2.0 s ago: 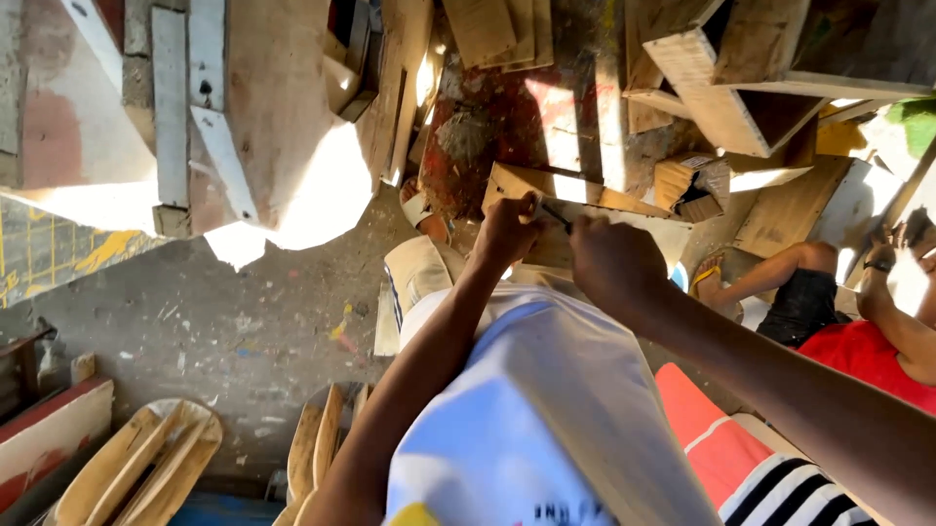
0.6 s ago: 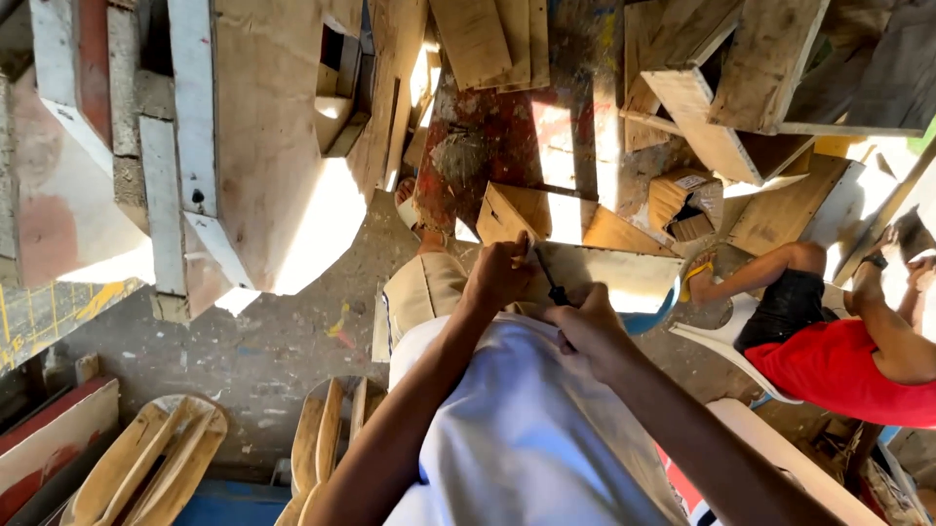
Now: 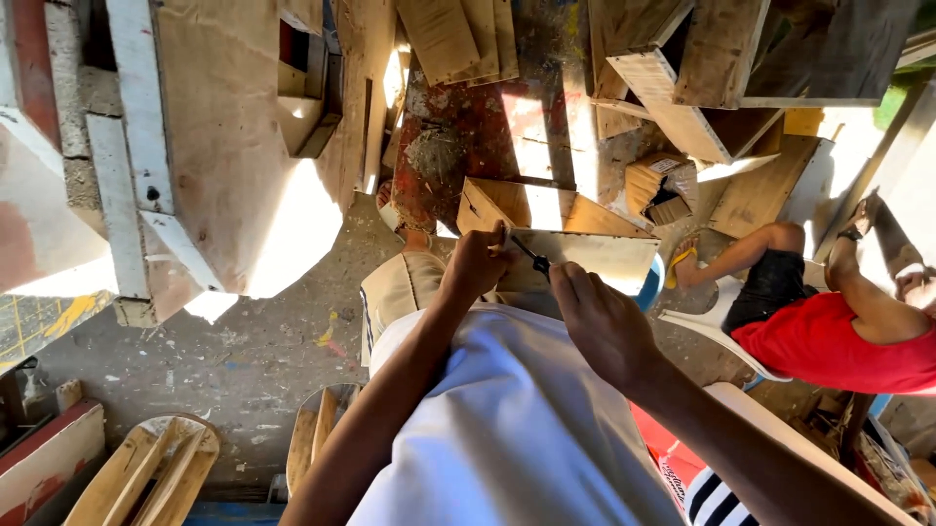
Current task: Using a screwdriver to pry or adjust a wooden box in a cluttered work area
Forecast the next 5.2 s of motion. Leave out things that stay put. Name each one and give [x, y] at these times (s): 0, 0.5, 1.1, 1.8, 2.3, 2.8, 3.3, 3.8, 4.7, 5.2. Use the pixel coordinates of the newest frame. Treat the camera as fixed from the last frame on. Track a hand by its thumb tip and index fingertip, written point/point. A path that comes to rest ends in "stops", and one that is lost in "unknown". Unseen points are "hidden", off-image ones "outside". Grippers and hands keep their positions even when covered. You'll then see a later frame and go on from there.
black-handled screwdriver: [537, 262] [539, 267] [546, 260] [548, 253] [528, 254] [525, 248] [544, 258] [552, 249] [530, 265] [550, 259]
right hand: [568, 290]/[556, 269] [559, 297]/[564, 285] [551, 277]/[574, 263] [554, 264]/[573, 244] [538, 280]/[548, 272] [551, 274]/[552, 258] [593, 292]/[571, 267] [559, 258]/[582, 222] [567, 277]/[550, 266] [550, 275]/[580, 256]

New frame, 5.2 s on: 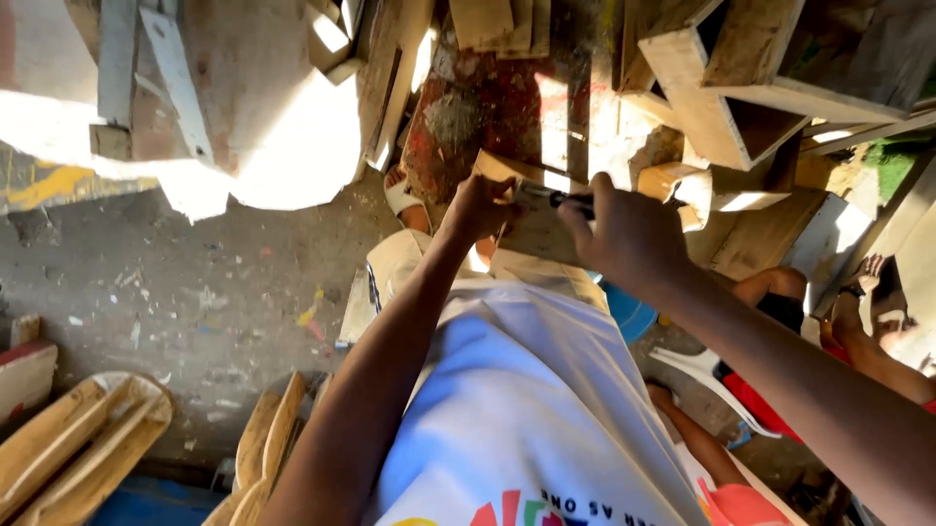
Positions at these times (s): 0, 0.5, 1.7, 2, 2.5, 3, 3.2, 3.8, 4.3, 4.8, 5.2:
black-handled screwdriver: [562, 200] [545, 205] [555, 200] [560, 204] [567, 219] [571, 215] [573, 212] [555, 197] [542, 197] [546, 202] [559, 202]
small open plywood box: [550, 213] [552, 217] [552, 217] [559, 213] [562, 220] [574, 215] [572, 214] [563, 214] stops
left hand: [520, 212]/[513, 181] [519, 218]/[510, 184] [527, 209]/[522, 185] [516, 186]/[519, 175] [505, 202]/[512, 199] [519, 192]/[519, 185] [517, 196]/[518, 188] [521, 212]/[516, 187] stops
right hand: [560, 214]/[593, 203] [577, 233]/[573, 223] [558, 218]/[582, 201] [569, 225]/[587, 208] [583, 238]/[599, 228] [583, 239]/[598, 221] [588, 236]/[603, 219] [578, 221]/[572, 195] [569, 223]/[568, 212] [582, 235]/[574, 216] [579, 227]/[577, 199]

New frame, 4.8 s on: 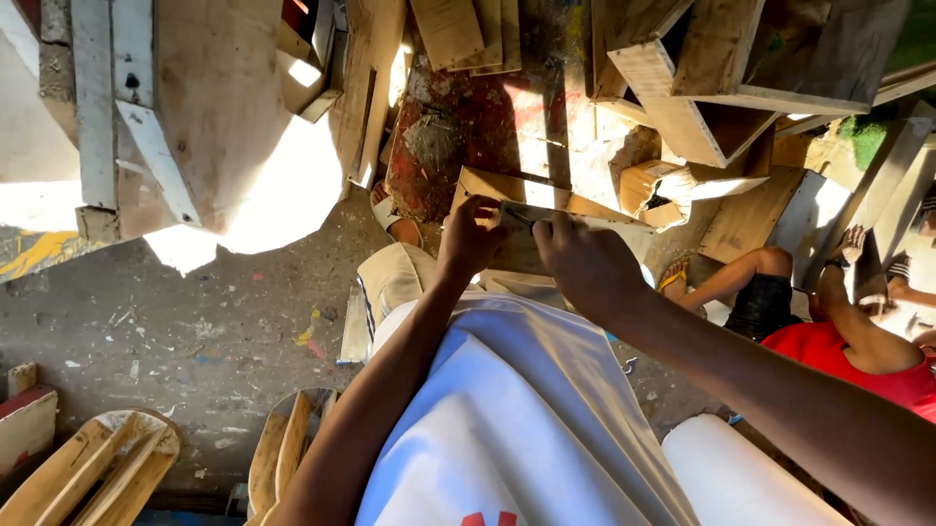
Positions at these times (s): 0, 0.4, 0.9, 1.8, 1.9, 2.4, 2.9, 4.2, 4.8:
black-handled screwdriver: [528, 224] [540, 226] [542, 217] [523, 224] [531, 217] [618, 238] [636, 271] [640, 267] [643, 240]
small open plywood box: [541, 222] [540, 225] [529, 227] [532, 228] [528, 229] [553, 237] [570, 240] [567, 243] [573, 234]
left hand: [505, 230]/[501, 205] [504, 232]/[499, 208] [501, 231]/[497, 206] [504, 231]/[499, 207] [502, 232]/[497, 209] [508, 223]/[499, 216] [505, 226]/[500, 210] [501, 243]/[492, 232] [502, 224]/[492, 211]
right hand: [565, 253]/[556, 236] [561, 249]/[558, 221] [547, 230]/[577, 217] [534, 242]/[539, 224] [536, 221]/[571, 219] [658, 233]/[655, 263] [669, 274]/[663, 292] [673, 269]/[671, 283] [675, 247]/[672, 251]

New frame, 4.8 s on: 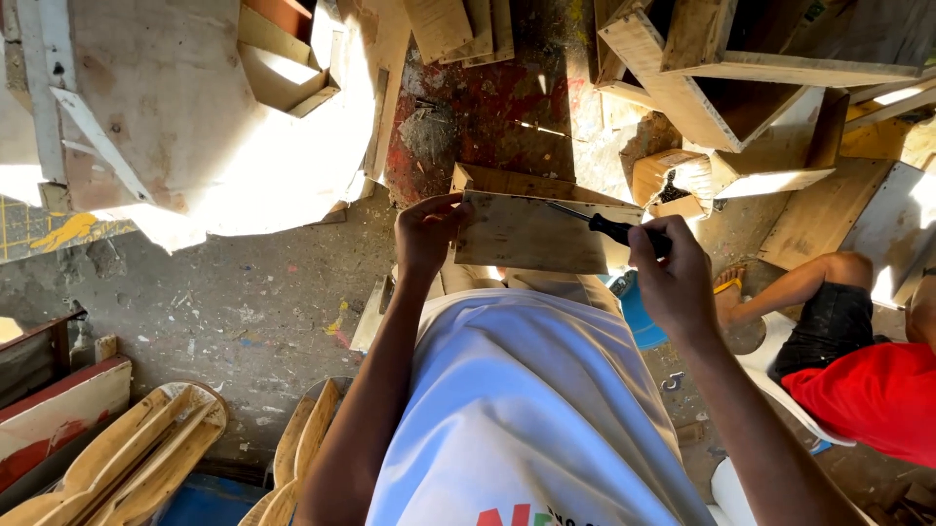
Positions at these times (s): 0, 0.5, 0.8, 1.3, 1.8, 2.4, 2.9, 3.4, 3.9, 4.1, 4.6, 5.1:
black-handled screwdriver: [603, 225] [597, 192] [600, 205] [609, 217] [634, 222] [642, 236] [640, 242] [636, 244] [637, 245] stops
left hand: [468, 211]/[459, 198] [475, 183]/[471, 175] [470, 192]/[468, 183] [467, 207]/[463, 197] [466, 206]/[461, 199] [464, 208]/[462, 197] [462, 211]/[461, 200] [461, 214]/[467, 192] [460, 216]/[467, 194] [459, 218]/[467, 195] [462, 217]/[462, 202] [466, 247]/[454, 211]
right hand: [634, 232]/[637, 238] [622, 200]/[625, 203] [627, 211]/[626, 218] [635, 222]/[633, 231] [658, 238]/[652, 244] [662, 248]/[651, 257] [658, 248]/[647, 259] [649, 251]/[645, 263] [648, 252]/[646, 264] [646, 251]/[645, 262] stops

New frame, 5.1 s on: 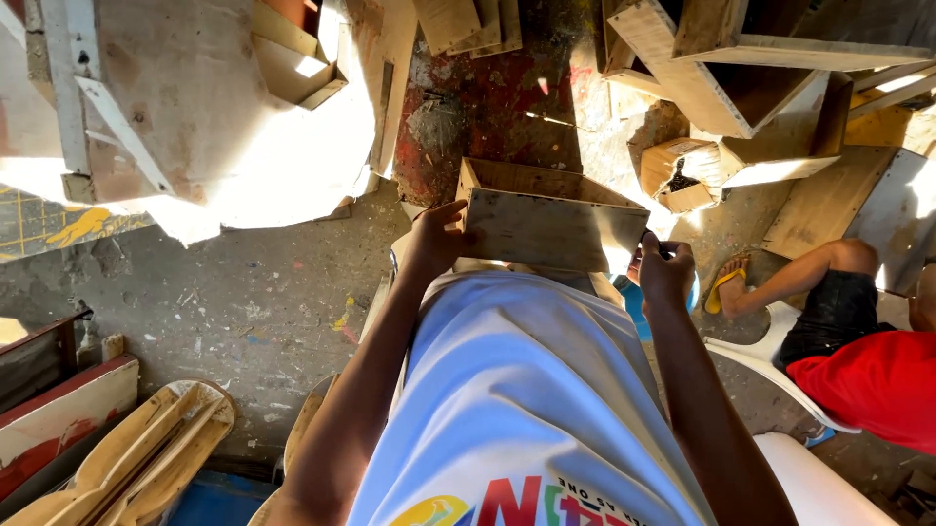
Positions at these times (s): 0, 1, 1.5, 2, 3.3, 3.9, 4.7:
black-handled screwdriver: [648, 240] [645, 243] [648, 236] [515, 219] [506, 219] [477, 215] [481, 210]
small open plywood box: [553, 219] [550, 220] [545, 221] [544, 214] [529, 212] stops
left hand: [478, 237]/[464, 201] [467, 251]/[459, 246] [483, 220]/[471, 190] [484, 212]/[476, 182] [479, 215]/[472, 189] stops
right hand: [651, 236]/[658, 245] [649, 239]/[653, 250] [657, 256]/[663, 246] [519, 235]/[526, 215] [526, 233]/[536, 218] [489, 235]/[494, 215] [490, 218]/[499, 195]

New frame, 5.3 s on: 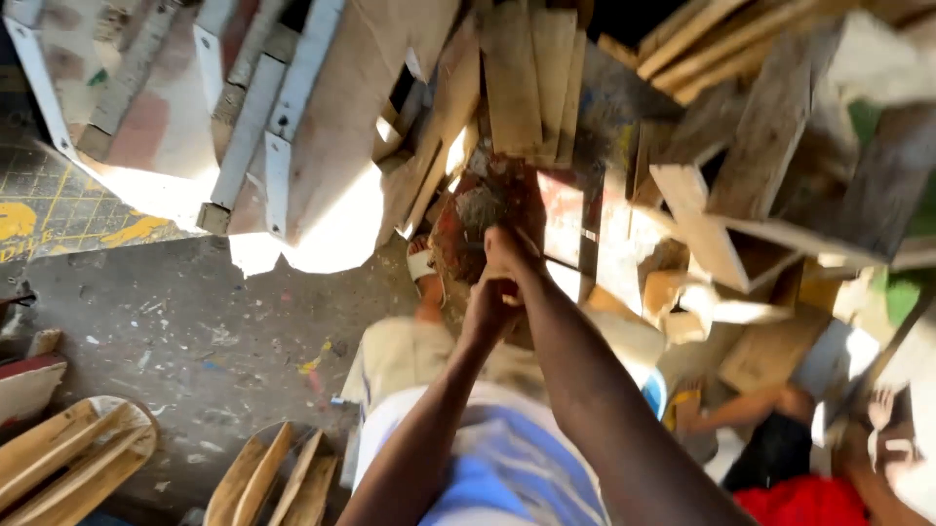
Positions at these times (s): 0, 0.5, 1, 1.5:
black-handled screwdriver: [500, 252] [472, 228] [513, 204] [586, 320]
small open plywood box: [573, 319] [536, 302] [557, 293] [586, 301]
right hand: [483, 250]/[487, 236] [488, 239]/[489, 227] [506, 212]/[515, 200] [594, 340]/[594, 319]

